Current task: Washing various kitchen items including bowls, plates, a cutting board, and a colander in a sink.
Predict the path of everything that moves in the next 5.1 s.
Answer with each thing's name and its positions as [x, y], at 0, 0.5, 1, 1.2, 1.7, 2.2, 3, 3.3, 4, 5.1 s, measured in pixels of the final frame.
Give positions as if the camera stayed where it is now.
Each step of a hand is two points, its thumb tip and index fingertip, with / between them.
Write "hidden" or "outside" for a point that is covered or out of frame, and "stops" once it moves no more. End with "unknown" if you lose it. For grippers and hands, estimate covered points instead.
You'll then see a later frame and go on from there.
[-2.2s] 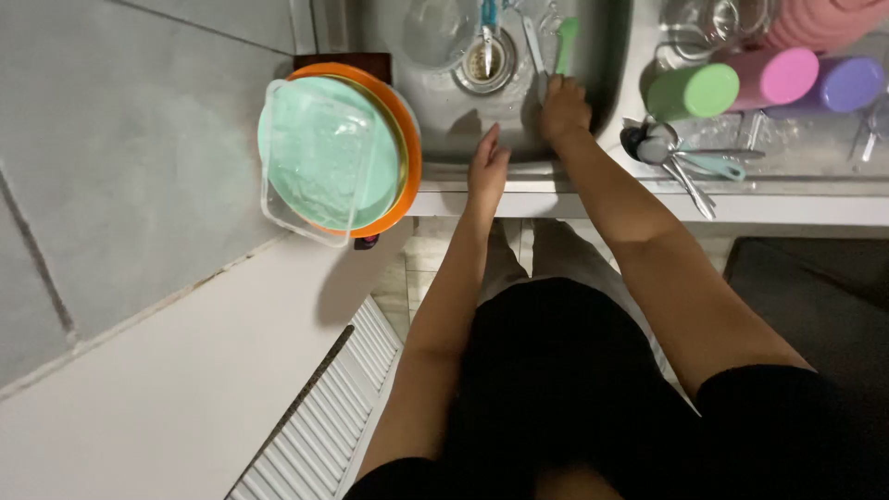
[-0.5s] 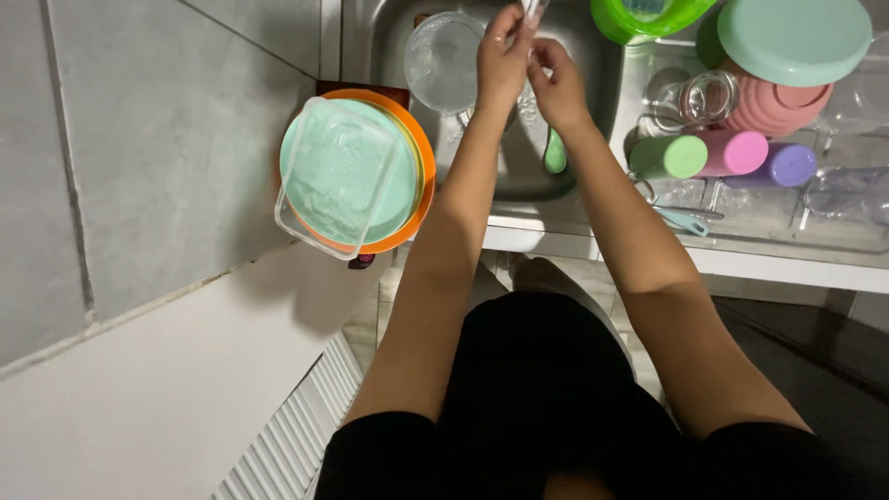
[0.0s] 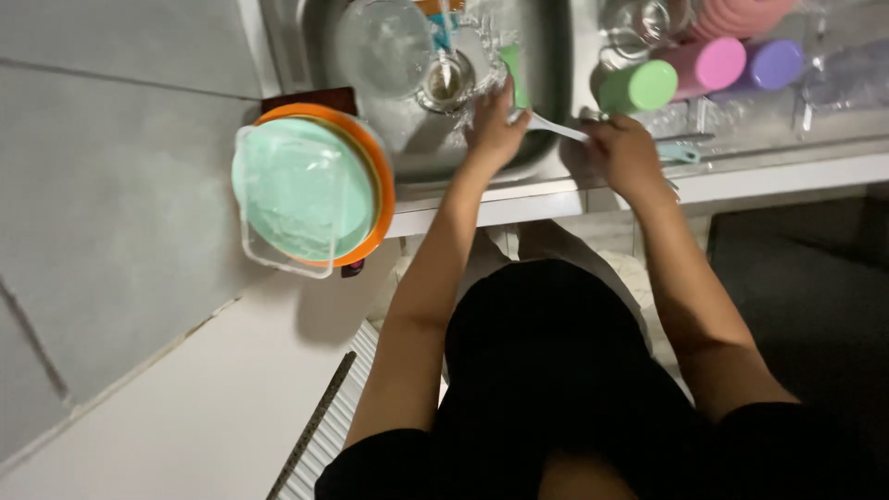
white plastic spoon: [553, 126] [621, 138] [667, 127] stops
green plastic spoon: [514, 75] [514, 75] [514, 75] [514, 75] [465, 114] [446, 49] [447, 6] [447, 4] [426, 4] [406, 27]
left hand: [531, 114]/[507, 75] [597, 180]/[593, 132] [516, 159]/[508, 118] [473, 163]/[466, 126] [478, 139]/[448, 107] [465, 65]/[466, 59] [465, 4]/outside [462, 3]/outside [463, 22]/[471, 15] [401, 30]/[417, 17]
right hand: [588, 144]/[585, 129] [660, 158]/[664, 149] [533, 121]/[536, 110] [516, 111]/[523, 93] [479, 107]/[469, 93] [451, 31]/[448, 21] [465, 5]/outside [461, 2]/outside [447, 16]/outside outside

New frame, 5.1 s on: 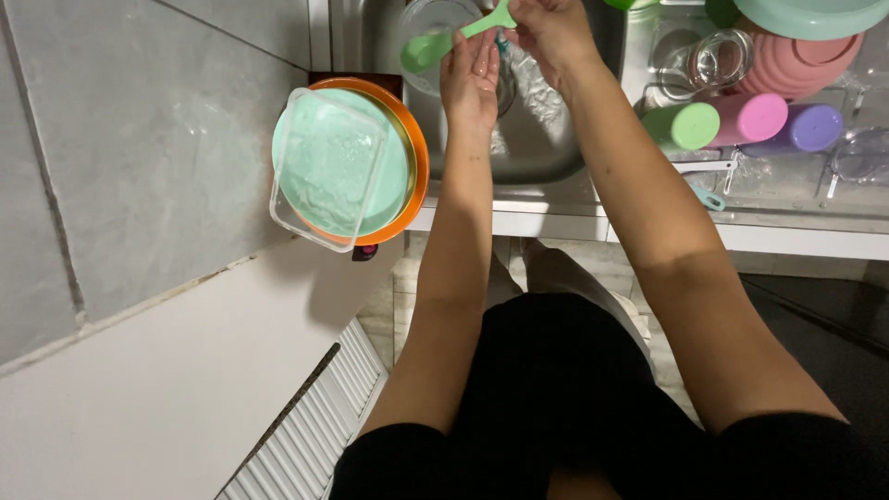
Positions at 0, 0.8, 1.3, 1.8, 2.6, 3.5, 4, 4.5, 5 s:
green plastic spoon: [460, 33] [583, 137] [696, 176] [687, 180] stops
teal-handled scissors: [501, 44] [501, 44] [501, 44] [501, 44] [537, 62] [461, 39] [445, 43] [502, 10] [558, 41]
left hand: [452, 37]/[469, 27] [540, 149]/[525, 113] [635, 192]/[636, 154] [579, 164]/[571, 134] [514, 160]/[504, 140] [462, 40]/[458, 30] [455, 52]/[442, 41] outside [545, 38]/[553, 38]
right hand: outside/[511, 2] [592, 166]/[586, 153] [742, 185]/[751, 176] [603, 144]/[602, 127] [525, 86]/[522, 70] [467, 26]/[462, 24] [453, 36]/[452, 34] [506, 37]/outside [569, 57]/[570, 29]

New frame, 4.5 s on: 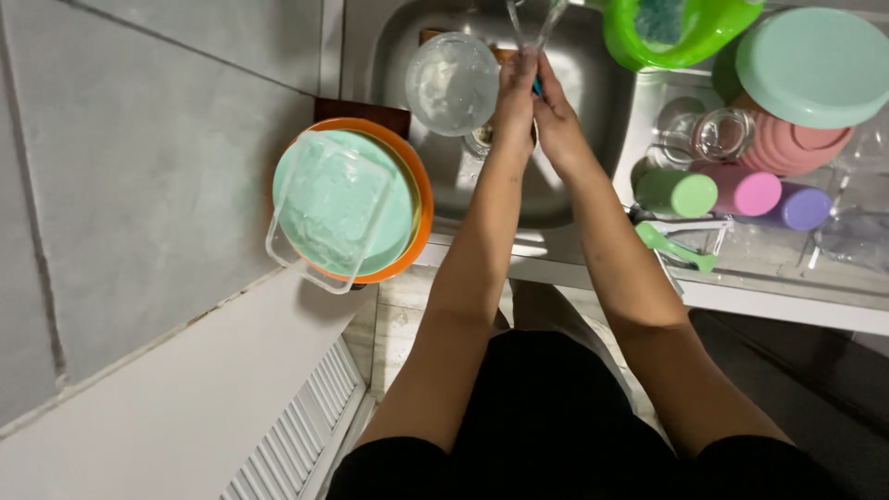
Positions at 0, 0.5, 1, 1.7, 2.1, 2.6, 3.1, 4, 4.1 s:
teal-handled scissors: [532, 72] [598, 132] [705, 257] [727, 262] stops
wooden spatula: [489, 51] [489, 51] [489, 51] [489, 51] [507, 66] [554, 92] [475, 107] [540, 126] [520, 103]
left hand: [524, 57]/[530, 50] [572, 107]/[578, 103] [636, 255]/[629, 215] [550, 202]/[536, 174] [516, 223]/[509, 195] [519, 202]/[514, 182] [509, 178]/[504, 159] [499, 91]/[547, 66] [484, 86]/[532, 55]
right hand: [533, 99]/[540, 54] [597, 139]/[601, 114] [723, 256]/[724, 249] [542, 161]/[549, 137] [505, 97]/[509, 72] [568, 154]/[563, 157] [510, 128]/[508, 136] [579, 184]/[579, 149] [565, 151]/[564, 117]

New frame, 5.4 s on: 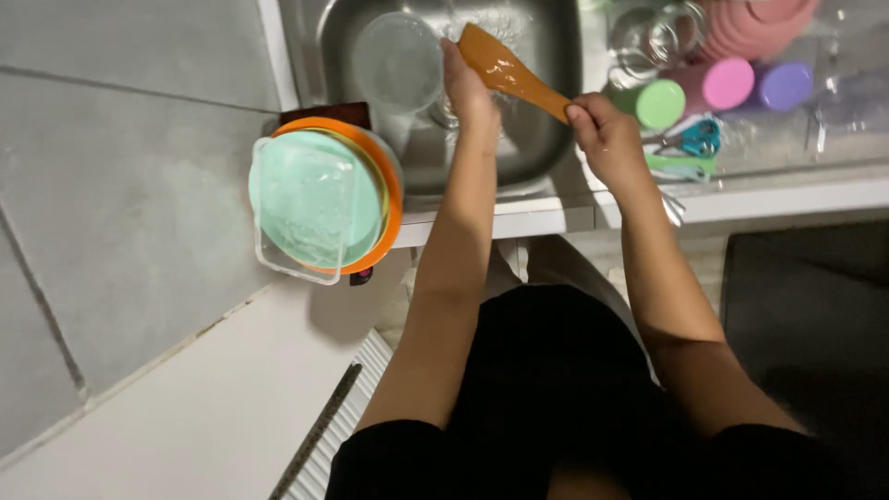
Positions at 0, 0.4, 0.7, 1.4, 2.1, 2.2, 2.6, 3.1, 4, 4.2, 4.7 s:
wooden spatula: [514, 76] [636, 134] [692, 149] [725, 142] stops
clear plastic pitcher: [399, 62] [399, 62] [399, 62] [399, 62] [461, 62] [474, 72] [497, 93] [514, 84] [498, 46] [522, 48] [508, 48]
left hand: [445, 48]/[455, 35] [530, 123]/[525, 106] [586, 151]/[586, 133] [558, 166]/[544, 159] [569, 173]/[551, 152] [570, 173]/[552, 151] [568, 172]/[551, 154] [566, 172]/[549, 153] [537, 141]/[499, 123] [512, 96]/[478, 79] [496, 100]/[457, 92]
right hand: [570, 107]/[569, 109] [653, 152]/[652, 151] [711, 145]/[711, 142] [507, 114]/[497, 92] [474, 88]/[474, 82] [478, 90]/[479, 82] [499, 91]/[501, 83] [538, 51]/[539, 50] [554, 49]/[547, 47] [568, 79]/[564, 80] [516, 69]/[512, 66]

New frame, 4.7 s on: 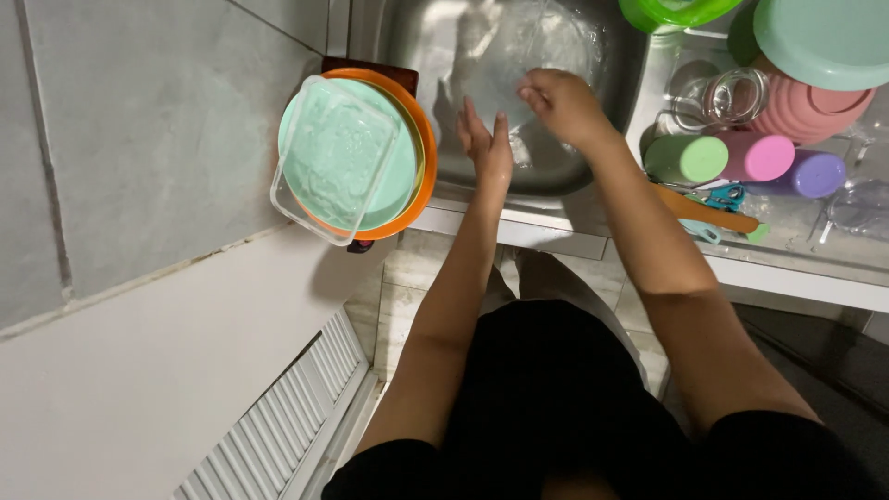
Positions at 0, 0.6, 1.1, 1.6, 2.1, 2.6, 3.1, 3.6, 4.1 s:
clear plastic pitcher: [525, 67] [540, 41] [565, 88] [530, 67] [514, 44] [545, 52] [546, 48] [524, 72] [539, 98]
left hand: [503, 114]/[467, 96] [511, 73]/[488, 53] [538, 50]/[525, 39] [485, 62]/[479, 23] [495, 89]/[491, 30] [505, 71]/[489, 60] [491, 82]/[488, 69] [458, 105]/[476, 92] [475, 115]/[476, 112]
right hand: [528, 91]/[526, 86] [550, 102]/[539, 91] [571, 106]/[561, 100] [559, 131]/[544, 122] [549, 80]/[540, 42] [566, 104]/[605, 30] [564, 119]/[569, 53] [512, 99]/[597, 24] [522, 142]/[605, 77]

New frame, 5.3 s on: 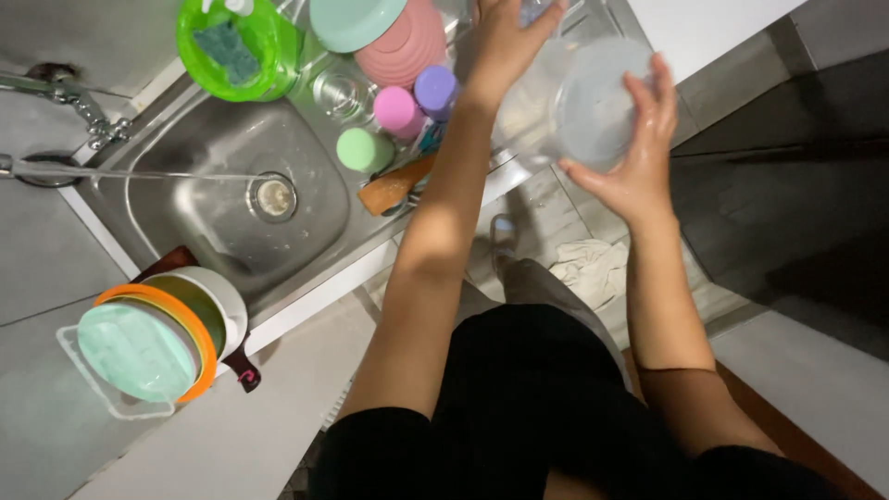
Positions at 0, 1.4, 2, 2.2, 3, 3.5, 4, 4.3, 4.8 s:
clear plastic pitcher: [581, 104] [560, 73] stops
stack of plastic plates with clear lid: [143, 347] [143, 347] [143, 347] [224, 350] [183, 365] [229, 285] [272, 209] [268, 190] [239, 206]
left hand: [561, 11]/outside [464, 60]/[440, 9] [246, 368]/[213, 406] [244, 405]/[234, 419] [223, 399]/[194, 406] [298, 291]/[258, 289] [298, 223]/[273, 221] [303, 197]/[299, 199] [319, 211]/[298, 219]
right hand: [556, 165]/[627, 82] [502, 70]/[521, 22] [312, 262]/[295, 245] [270, 282]/[262, 267] [255, 291]/[245, 277] [329, 193]/[334, 194] [350, 151]/[351, 159] [329, 162]/[327, 157] [266, 233]/[258, 221]

